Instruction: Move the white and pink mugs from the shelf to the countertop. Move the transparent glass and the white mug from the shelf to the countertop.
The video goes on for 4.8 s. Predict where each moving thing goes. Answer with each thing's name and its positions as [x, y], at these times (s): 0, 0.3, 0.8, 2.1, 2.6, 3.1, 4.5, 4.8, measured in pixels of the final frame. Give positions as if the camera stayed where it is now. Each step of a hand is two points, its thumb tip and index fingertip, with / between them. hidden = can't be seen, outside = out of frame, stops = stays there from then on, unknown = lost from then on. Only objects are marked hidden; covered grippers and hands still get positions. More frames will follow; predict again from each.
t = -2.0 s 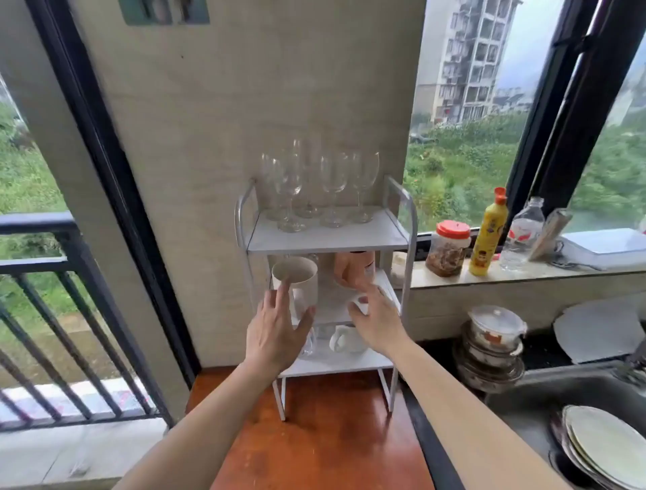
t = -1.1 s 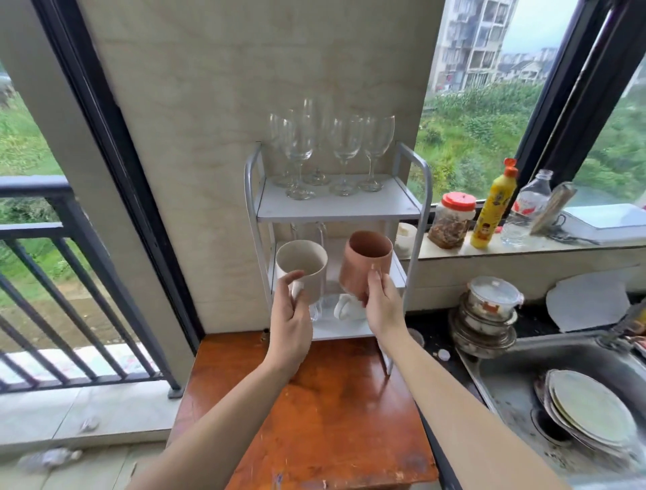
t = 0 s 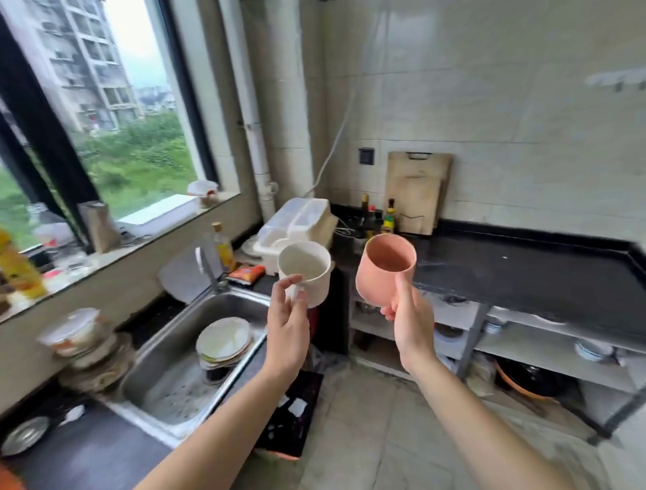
plain white mug: [305, 271] [389, 222] [520, 208] [585, 223] [575, 234] [576, 235] hidden hidden
pink mug: [385, 269] [440, 239] [575, 228] [613, 235] [605, 240] [607, 237] hidden hidden
left hand: [300, 291]/[305, 279] [385, 237]/[389, 230] [511, 216]/[506, 214] [570, 221]/[577, 228] [564, 233]/[569, 241] [572, 229]/[567, 243] [356, 251]/[312, 237] [237, 351]/[160, 359]
right hand: [402, 269]/[386, 297] [450, 236]/[440, 262] [589, 231]/[568, 251] [620, 237]/[610, 247] [610, 243]/[601, 250] [610, 236]/[611, 248] [365, 224]/[342, 200] [267, 291]/[235, 262]

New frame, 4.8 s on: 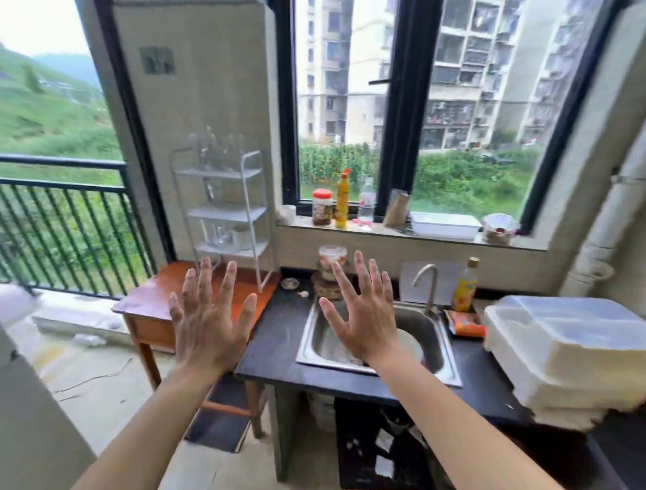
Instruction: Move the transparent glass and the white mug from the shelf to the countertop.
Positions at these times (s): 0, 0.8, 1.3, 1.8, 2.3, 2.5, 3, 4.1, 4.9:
smooth flared transparent glass: hidden [210, 233] [210, 233] [204, 231] [192, 235] [194, 251] [254, 263] outside hidden
white mug with dark print: [242, 236] [242, 236] [242, 236] [237, 242] [230, 242] [230, 251] [290, 278] outside hidden
left hand: [249, 299]/[229, 265] [190, 228]/[183, 217] [207, 238]/[205, 234] [205, 230]/[208, 232] [187, 238]/[188, 241] [186, 246]/[191, 261] [249, 266]/[241, 273] outside unknown
right hand: [325, 302]/[336, 266] [225, 230]/[233, 219] [221, 247]/[230, 241] [223, 244]/[223, 241] [227, 243]/[223, 248] [230, 253]/[225, 261] [280, 283]/[272, 292] outside unknown

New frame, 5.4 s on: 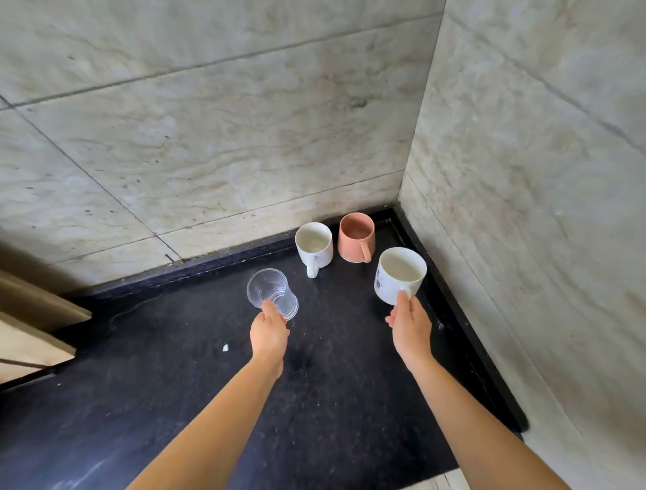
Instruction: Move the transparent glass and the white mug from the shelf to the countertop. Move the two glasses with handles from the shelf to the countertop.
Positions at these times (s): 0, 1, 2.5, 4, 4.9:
smooth flared transparent glass: [273, 294] [271, 251] hidden hidden hidden
white mug with dark print: [400, 275] [388, 229] hidden hidden hidden
left hand: [267, 306]/[281, 325] [264, 249]/[279, 268] unknown
right hand: [403, 292]/[391, 309] [383, 244]/[375, 257] unknown

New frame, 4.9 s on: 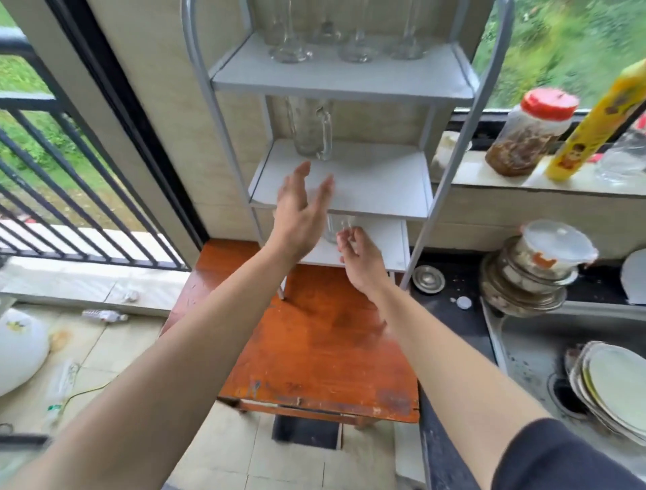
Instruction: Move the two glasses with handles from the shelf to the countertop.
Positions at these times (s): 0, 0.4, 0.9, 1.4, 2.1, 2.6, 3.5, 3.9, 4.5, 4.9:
grid-patterned glass with handle: [311, 128] [311, 128] [310, 118] [341, 235] outside hidden hidden hidden hidden hidden
ribbed glass with handle: [339, 227] [363, 240] [379, 256] [422, 308] outside hidden hidden hidden hidden hidden
left hand: [332, 179]/[311, 165] [329, 170]/[308, 161] [342, 127]/[333, 129] [328, 247]/[349, 253] outside unknown
right hand: [339, 233]/[339, 239] [369, 256]/[366, 264] [379, 279]/[378, 287] [421, 333]/[405, 339] outside unknown

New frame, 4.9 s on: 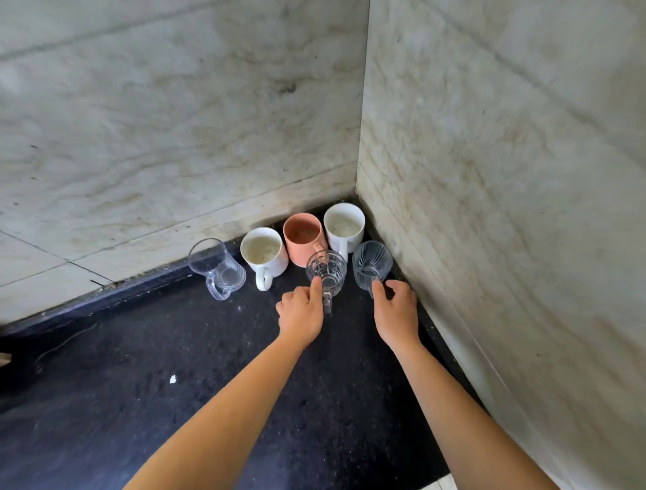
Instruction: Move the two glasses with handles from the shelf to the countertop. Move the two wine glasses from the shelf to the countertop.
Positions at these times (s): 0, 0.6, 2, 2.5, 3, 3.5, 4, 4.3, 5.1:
left hand: [316, 278]/[314, 299] outside unknown
right hand: [375, 281]/[382, 282] [73, 353]/[84, 273] unknown

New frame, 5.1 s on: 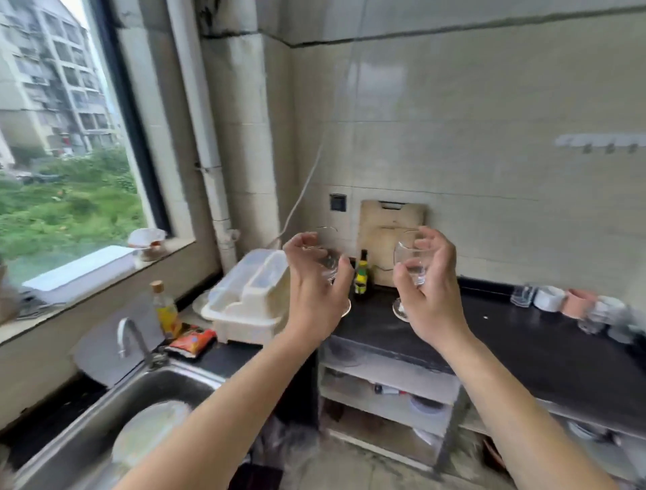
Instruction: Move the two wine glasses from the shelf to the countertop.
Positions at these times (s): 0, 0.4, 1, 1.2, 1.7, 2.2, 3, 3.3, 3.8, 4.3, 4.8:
clear wine glass: [326, 261] [470, 238] [571, 226] [594, 238] [583, 254] [549, 287] [551, 287] [551, 287] hidden hidden hidden
clear wine glass: [411, 265] [547, 254] outside outside [625, 263] [575, 294] [577, 289] [577, 289] hidden hidden hidden
left hand: [345, 257]/[317, 239] [484, 240]/[462, 222] [581, 231]/[565, 208] [603, 243]/[585, 224] [590, 263]/[578, 249] [551, 297]/[546, 287] [553, 273]/[545, 265] [551, 201]/[542, 191] [494, 224]/[476, 208] [447, 331]/[420, 318] unknown
right hand: [397, 265]/[413, 232] [531, 256]/[550, 231] [631, 242]/outside outside [610, 265]/[621, 259] [569, 297]/[576, 293] [582, 277]/[591, 273] [606, 210]/[625, 197] [528, 224]/[537, 206] [436, 278]/[420, 239] outside

